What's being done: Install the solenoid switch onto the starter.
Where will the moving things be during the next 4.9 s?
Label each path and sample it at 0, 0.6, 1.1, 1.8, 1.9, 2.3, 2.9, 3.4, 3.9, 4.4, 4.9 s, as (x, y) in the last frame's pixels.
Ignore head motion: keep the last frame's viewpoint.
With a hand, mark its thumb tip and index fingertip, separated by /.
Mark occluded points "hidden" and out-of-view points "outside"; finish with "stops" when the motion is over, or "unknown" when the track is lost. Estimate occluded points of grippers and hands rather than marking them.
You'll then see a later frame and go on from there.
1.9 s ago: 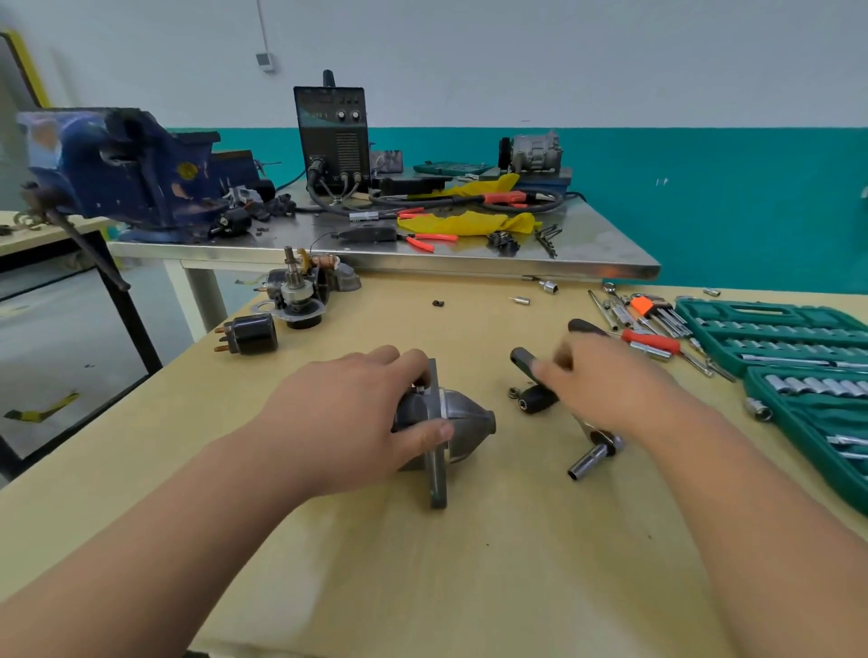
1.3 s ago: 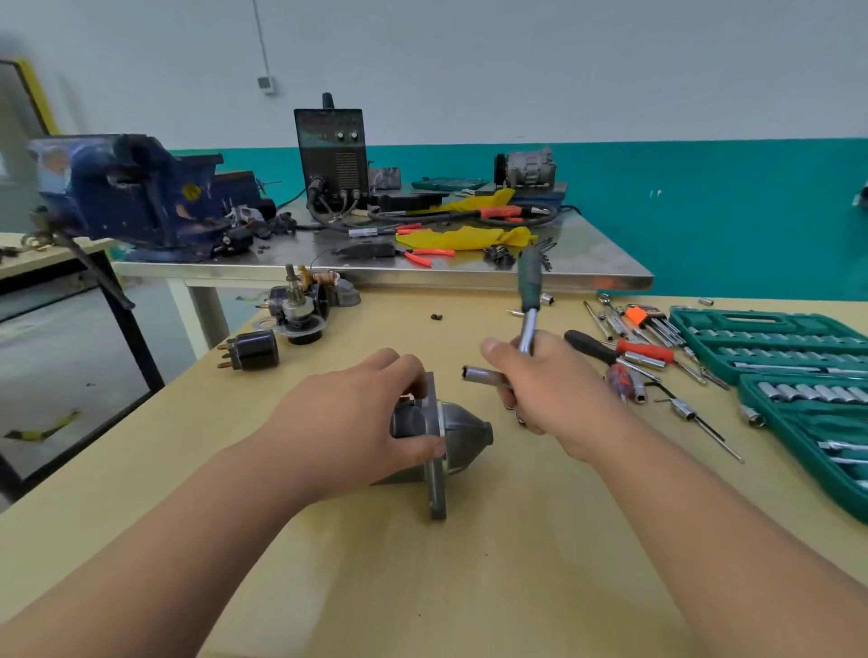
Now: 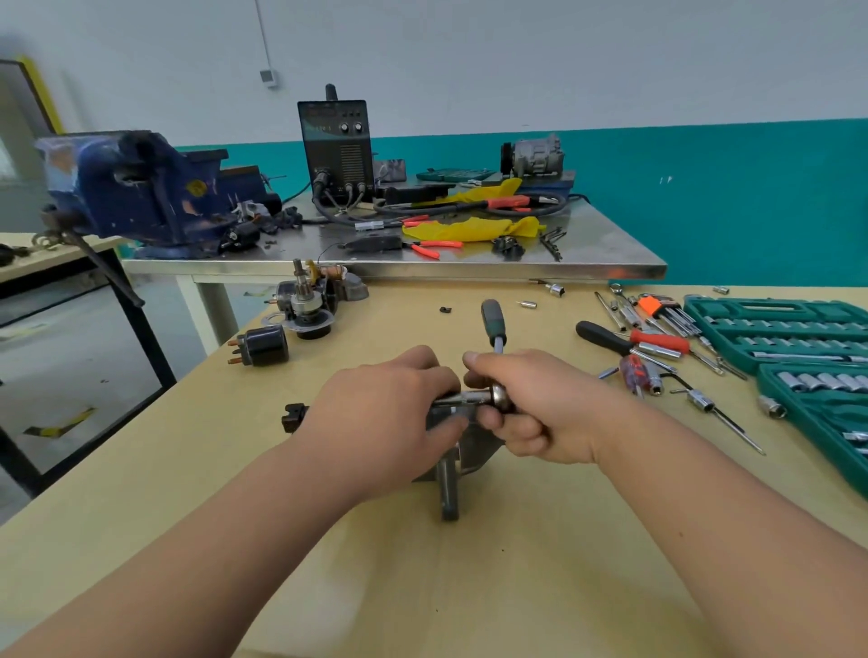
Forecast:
green-handled ratchet wrench: (498, 350) (515, 316) (506, 415) (501, 316) (514, 429) (512, 393) (478, 356) (488, 343) (492, 324) (468, 373) (488, 306)
left hand: (475, 405)/(463, 392) (474, 396)/(453, 394) (467, 393)/(455, 389) (474, 392)/(451, 387) (468, 389)/(458, 388) (468, 390)/(458, 387) (473, 399)/(448, 389) (474, 396)/(454, 383) (468, 391)/(457, 385) (466, 400)/(460, 391) (483, 396)/(469, 383)
right hand: (460, 355)/(466, 391) (464, 367)/(476, 390) (461, 395)/(477, 387) (462, 351)/(468, 385) (461, 389)/(470, 391) (456, 374)/(469, 385) (459, 347)/(466, 390) (462, 361)/(471, 405) (453, 360)/(463, 379) (451, 380)/(464, 390) (468, 337)/(474, 382)

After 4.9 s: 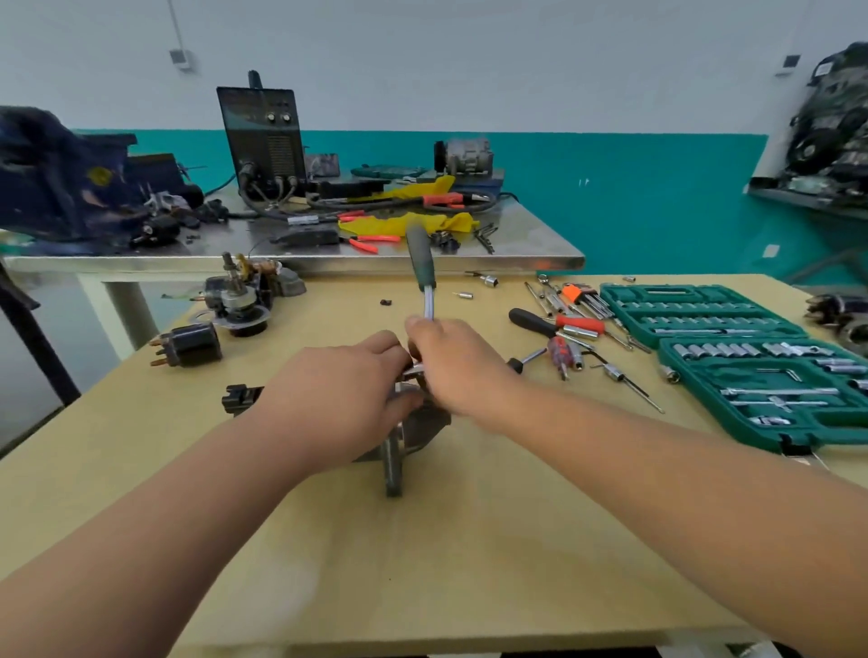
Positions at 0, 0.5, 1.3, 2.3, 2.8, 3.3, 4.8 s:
starter motor with solenoid: (391, 437) (391, 437) (367, 409) (356, 414) (358, 409) (363, 409) (332, 436)
green-handled ratchet wrench: (427, 292) (435, 309) (426, 330) (460, 465) (451, 468) (465, 424) (527, 413)
long chrome socket: (412, 370) (411, 379) (366, 373) (362, 444) (356, 448) (369, 457) (577, 483)
left hand: (426, 376)/(412, 365) (426, 376)/(403, 371) (392, 438)/(342, 394) (388, 459)/(350, 383) (385, 432)/(344, 386) (388, 429)/(338, 390) (304, 482)/(227, 383)
right hand: (409, 322)/(416, 363) (412, 335)/(425, 368) (385, 351)/(402, 387) (388, 422)/(411, 434) (381, 404)/(408, 440) (396, 381)/(409, 438) (527, 411)/(564, 419)

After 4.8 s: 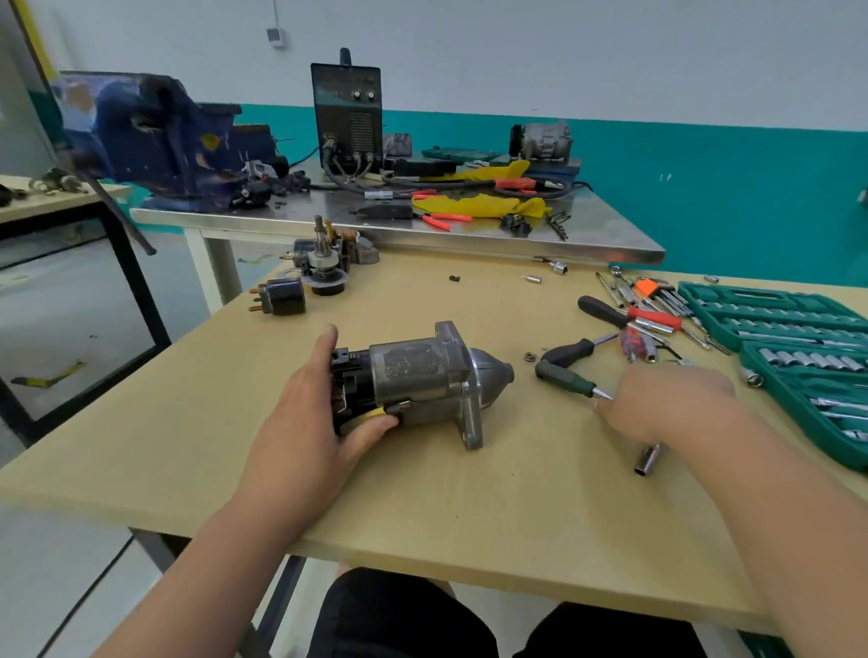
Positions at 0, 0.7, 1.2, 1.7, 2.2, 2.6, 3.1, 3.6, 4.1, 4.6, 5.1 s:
starter motor with solenoid: (418, 381) (406, 380) (392, 385) (380, 387) (412, 360) (463, 329) (517, 358) (534, 291) (518, 311) (489, 309) (486, 311)
small metal nut: (529, 358) (485, 295) hidden hidden hidden hidden hidden hidden hidden hidden hidden
left hand: (393, 416)/(331, 322) (356, 404)/(334, 350) (335, 405)/(339, 421) (321, 404)/(330, 404) (350, 343)/(368, 352) (471, 166)/(462, 201) (578, 193)/(560, 220) (571, 321)/(526, 242) (558, 363)/(503, 279) (544, 356)/(480, 273) (522, 363)/(467, 273)
right hand: (595, 392)/(631, 406) (493, 288)/(482, 302) (410, 288)/(397, 295) (397, 295)/(400, 320) (438, 287)/(440, 310) (561, 266)/(530, 283) (597, 270)/(569, 283) (645, 235)/(620, 240) (661, 244)/(606, 281) (562, 243)/(552, 267) (557, 263)/(548, 274)

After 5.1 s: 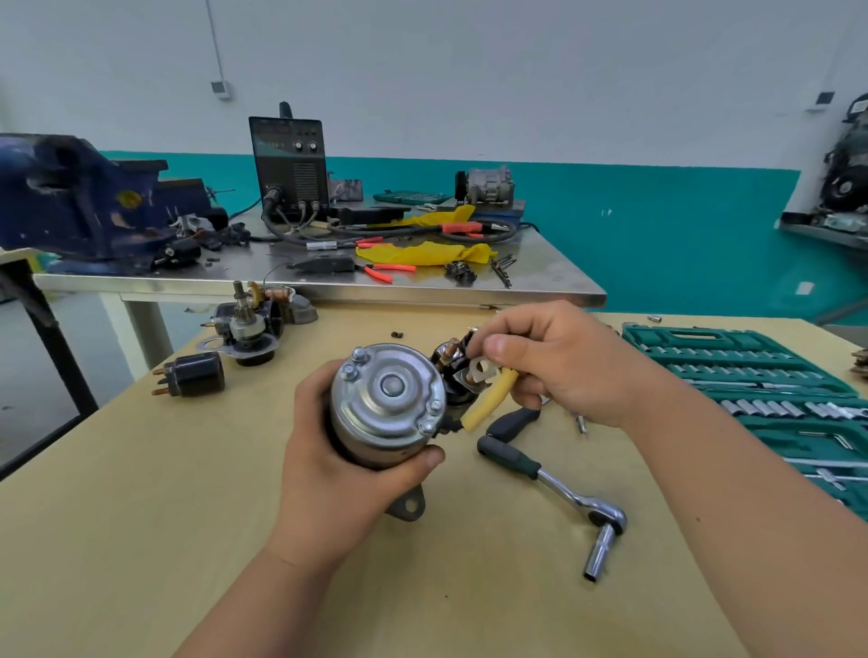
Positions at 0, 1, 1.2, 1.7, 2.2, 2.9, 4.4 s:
starter motor with solenoid: (396, 410) (377, 393) stops
small metal nut: hidden (482, 290) (444, 318) (443, 328) (443, 337) (444, 337) (439, 343)
left hand: (441, 468)/(367, 371) (401, 415)/(362, 330) (396, 414)/(357, 328) (395, 415)/(355, 328) (398, 411)/(358, 326) stops
right hand: (477, 343)/(463, 363) (469, 293)/(447, 270) (435, 310)/(445, 307) (463, 275)/(458, 288) (432, 312)/(418, 324) (432, 333)/(415, 333) (420, 333)/(427, 343)

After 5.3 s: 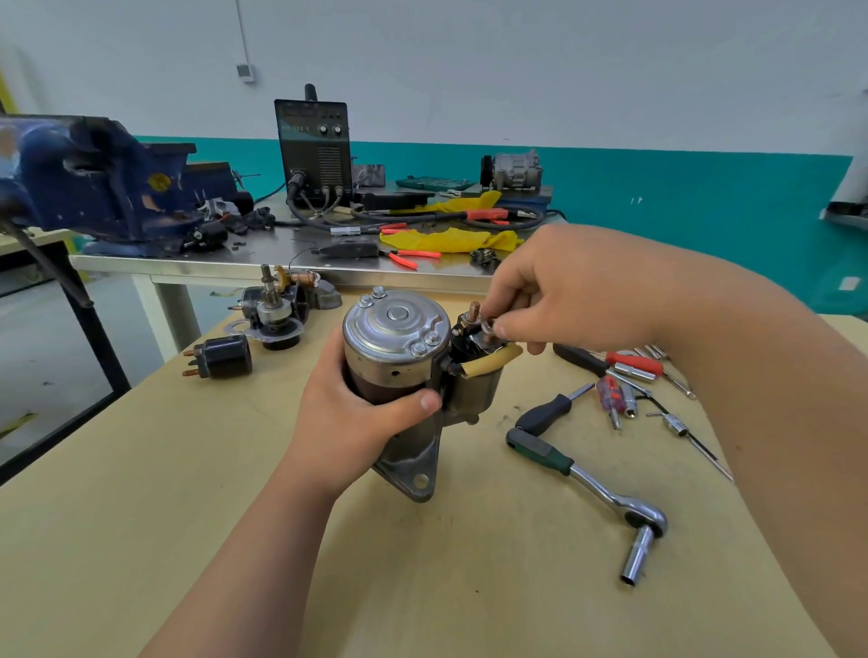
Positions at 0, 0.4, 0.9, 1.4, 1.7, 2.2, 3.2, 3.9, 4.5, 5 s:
starter motor with solenoid: (408, 383) (404, 380) (402, 378) (398, 376) (409, 378) (410, 368) (411, 421) (409, 401) stops
green-handled ratchet wrench: (582, 475) (582, 475) (582, 475) (582, 475) (582, 475) (582, 475) (600, 452) (719, 460) (790, 452) (671, 402)
long chrome socket: (637, 556) (637, 556) (637, 556) (637, 556) (637, 556) (637, 556) (655, 399) (650, 382) (632, 356) (652, 396)
small metal nut: (490, 328) (473, 329) (480, 324) (466, 324) (483, 324) hidden hidden hidden hidden hidden
left hand: (437, 401)/(397, 314) (433, 396)/(393, 313) (429, 396)/(393, 315) (428, 395)/(390, 312) (433, 392)/(399, 311) (420, 355)/(401, 308) (456, 371)/(425, 380) (626, 372)/(642, 404) (625, 341)/(631, 365) unknown
right hand: (477, 322)/(470, 334) (455, 315)/(461, 325) (470, 275)/(482, 303) (458, 298)/(477, 330) (611, 272)/(623, 304) (637, 401)/(646, 415) (640, 405)/(615, 426) (682, 366)/(643, 359) (787, 346)/(755, 338) (674, 387)/(658, 367)

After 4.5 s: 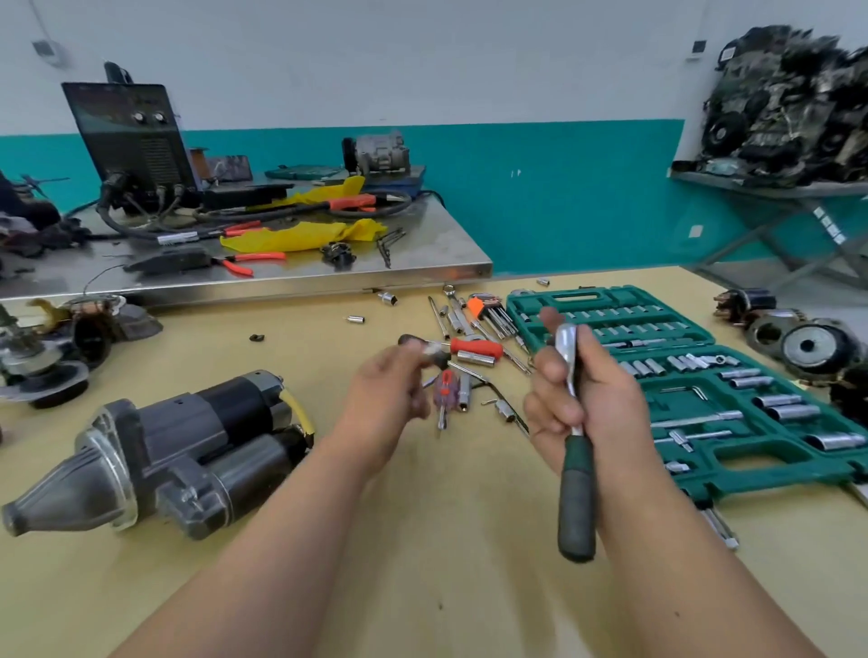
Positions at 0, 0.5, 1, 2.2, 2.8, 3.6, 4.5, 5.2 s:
starter motor with solenoid: (183, 454) (183, 454) (183, 454) (183, 454) (239, 461) outside outside outside
green-handled ratchet wrench: (575, 434) (450, 408) (545, 453) (496, 493) (514, 507) (205, 489) (276, 637) (222, 526)
long chrome socket: (434, 354) (461, 393) (488, 430) (488, 430) (488, 430) (488, 430) hidden hidden
short chrome socket: (564, 406) (564, 406) (480, 389) (429, 427) (439, 426) (211, 503) (232, 508) (248, 500)
right hand: (563, 325)/(535, 320) (439, 396)/(427, 373) (512, 350)/(493, 352) (430, 395)/(422, 431) (439, 401)/(424, 415) (156, 511)/(158, 505) (166, 546)/(212, 536) (177, 561)/(201, 504)

